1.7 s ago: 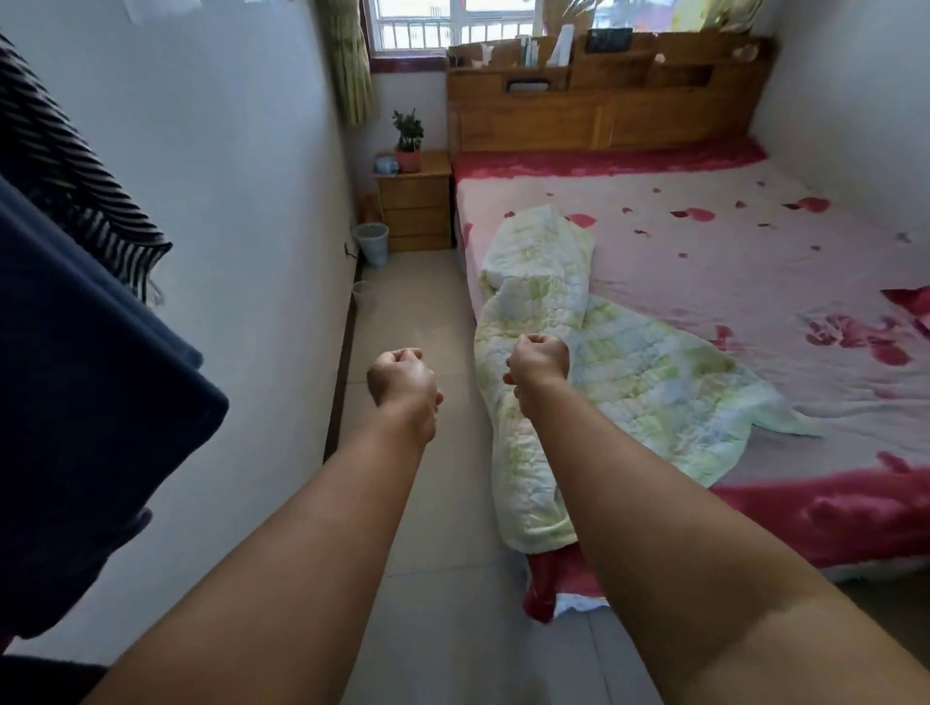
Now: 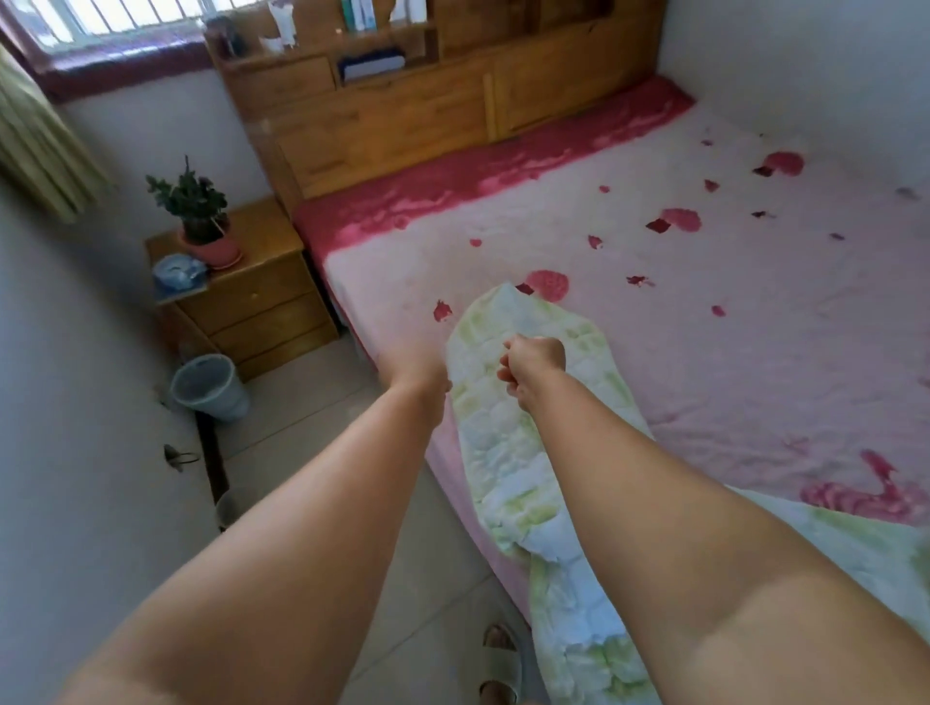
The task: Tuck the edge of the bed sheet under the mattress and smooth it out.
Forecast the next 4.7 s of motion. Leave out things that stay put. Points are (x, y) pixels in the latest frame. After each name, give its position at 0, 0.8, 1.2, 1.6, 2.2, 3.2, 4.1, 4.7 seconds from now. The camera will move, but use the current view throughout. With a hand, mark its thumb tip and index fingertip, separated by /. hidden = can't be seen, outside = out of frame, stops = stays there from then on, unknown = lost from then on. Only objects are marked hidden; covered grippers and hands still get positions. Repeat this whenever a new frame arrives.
pink floral bed sheet with red border: (712, 313) (712, 313) (712, 313) (712, 313) (712, 313) (599, 250) (598, 237) (604, 243)
left hand: (425, 340)/(432, 344) (434, 188)/(437, 194) (420, 146)/(421, 145) (426, 124)/(429, 128) (452, 146)/(454, 149) (467, 154)/(467, 159) (465, 141)/(463, 144) (459, 171)/(462, 163)
right hand: (515, 343)/(504, 349) (481, 205)/(477, 213) (454, 159)/(443, 161) (451, 141)/(442, 138) (466, 159)/(478, 167) (481, 147)/(497, 154) (492, 144)/(498, 146) (481, 144)/(488, 149)

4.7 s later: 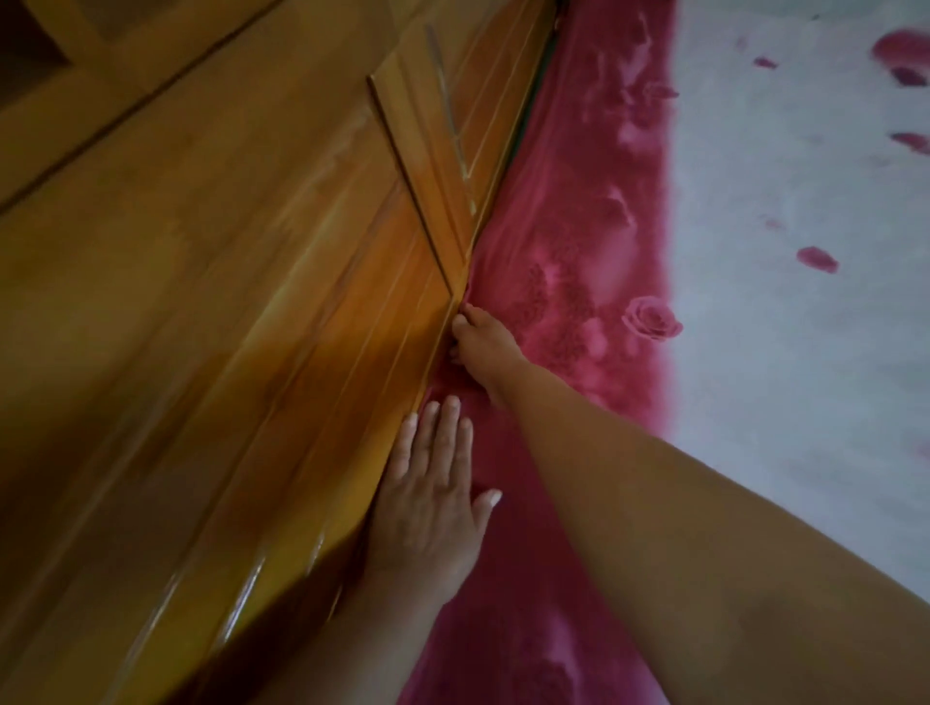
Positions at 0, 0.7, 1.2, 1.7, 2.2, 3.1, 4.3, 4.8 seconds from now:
pink floral bed sheet with red border: (697, 320) (764, 425) (746, 363) (746, 363) (746, 363) (746, 363) (746, 363) (680, 181)
left hand: (489, 482)/(450, 423) (491, 527)/(458, 464) (575, 558)/(530, 490) (650, 422)/(590, 422) (657, 323)/(635, 291) (628, 266)/(606, 237) (595, 167)/(571, 142) (557, 73)/(561, 53)
right hand: (452, 315)/(457, 306) (413, 697)/(426, 588) (713, 480)/(729, 429) (729, 454)/(741, 404) (697, 273)/(702, 263) (695, 223)/(711, 225) (653, 187)/(663, 171) (651, 177)/(660, 171)

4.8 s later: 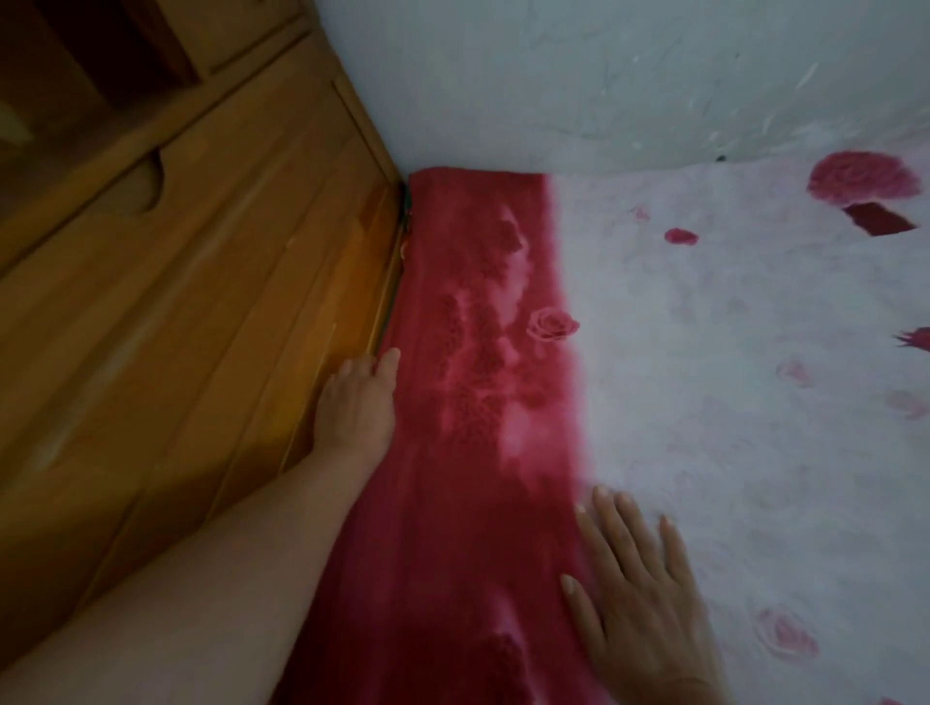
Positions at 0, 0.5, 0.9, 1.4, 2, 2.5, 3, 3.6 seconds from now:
pink floral bed sheet with red border: (625, 392) (658, 431) (659, 437) (653, 516) stops
left hand: (389, 381)/(391, 344) (392, 373)/(380, 353) (378, 373)/(384, 363) (473, 388)/(448, 339) (432, 693)/(394, 612) outside outside outside
right hand: (568, 566)/(583, 506) (565, 575)/(580, 507) (566, 576)/(582, 507) (566, 575)/(581, 508) (565, 588)/(590, 519) outside outside outside

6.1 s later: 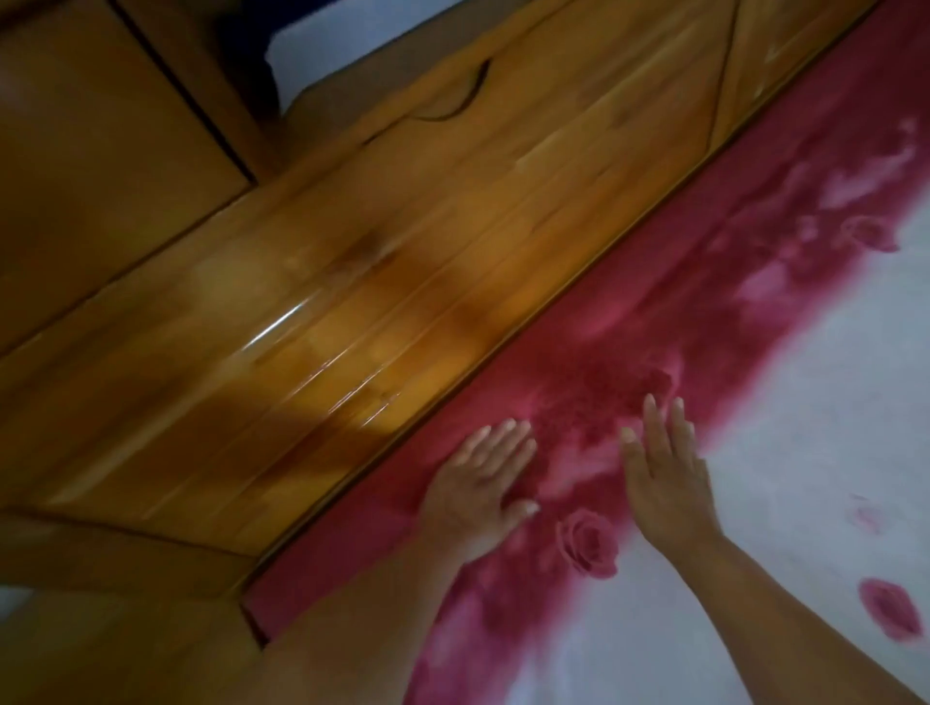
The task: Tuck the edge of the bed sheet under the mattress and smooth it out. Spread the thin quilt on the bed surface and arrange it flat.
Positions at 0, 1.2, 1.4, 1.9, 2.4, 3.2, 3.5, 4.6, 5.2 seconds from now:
left hand: (533, 506)/(536, 446) (454, 612)/(436, 595) (610, 620)/(594, 611) outside unknown
right hand: (622, 433)/(646, 393) (590, 515)/(633, 483) (786, 572)/(831, 534) outside unknown

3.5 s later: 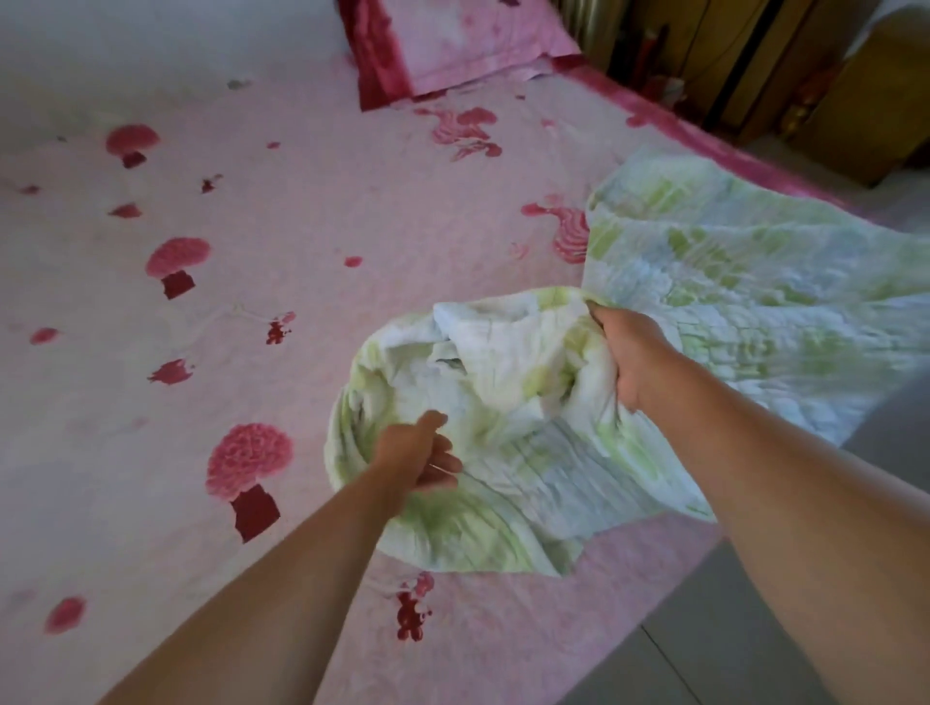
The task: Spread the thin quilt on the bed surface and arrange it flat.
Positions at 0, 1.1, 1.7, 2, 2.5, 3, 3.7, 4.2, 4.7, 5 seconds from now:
thin green and white quilt: (683, 334) (664, 384) (632, 391) (599, 398) (560, 423) (523, 435) (548, 437) (576, 419) (618, 401) (626, 416)
left hand: (449, 408)/(451, 443) (397, 426)/(389, 414) (186, 373)/(207, 325) (240, 354)/(270, 307) (169, 444)/(222, 496) (273, 587)/(308, 578) (278, 564)/(323, 553) (308, 489)/(313, 494) (417, 540)/(435, 545) (432, 571)/(468, 572)
right hand: (576, 303)/(568, 320) (511, 373)/(495, 381) (553, 359)/(547, 368) (363, 430)/(390, 322) (228, 606)/(209, 608) (310, 495)/(350, 415) (351, 509)/(367, 518) (319, 562)/(275, 566) (381, 453)/(414, 432) (483, 535)/(490, 513)

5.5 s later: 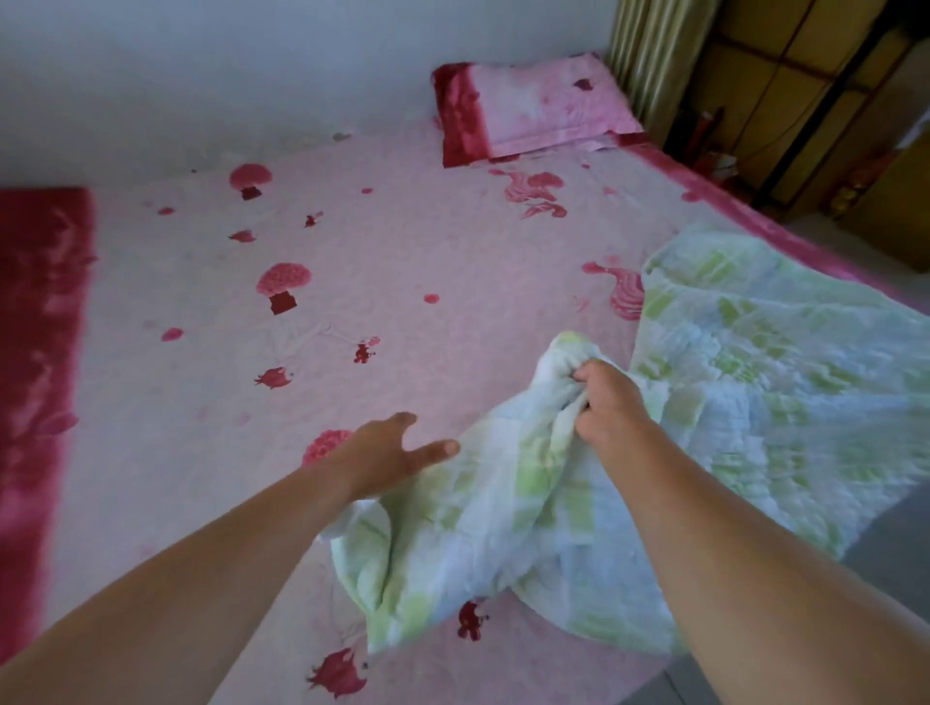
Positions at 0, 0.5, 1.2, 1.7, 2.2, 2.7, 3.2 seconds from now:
thin green and white quilt: (690, 436) (673, 429) (655, 381) (653, 360) (725, 361) (724, 389) (690, 379)
left hand: (461, 451)/(416, 420) (295, 525)/(253, 501) (464, 418)/(462, 407) (490, 363)/(486, 373) (503, 348)/(513, 349) (543, 387)/(576, 387) (512, 348)/(460, 290)
right hand: (569, 373)/(564, 359) (644, 457)/(656, 464) (513, 357)/(539, 370) (512, 370)/(508, 375) (540, 309)/(533, 326) (552, 439)/(560, 445) (544, 316)/(527, 305)

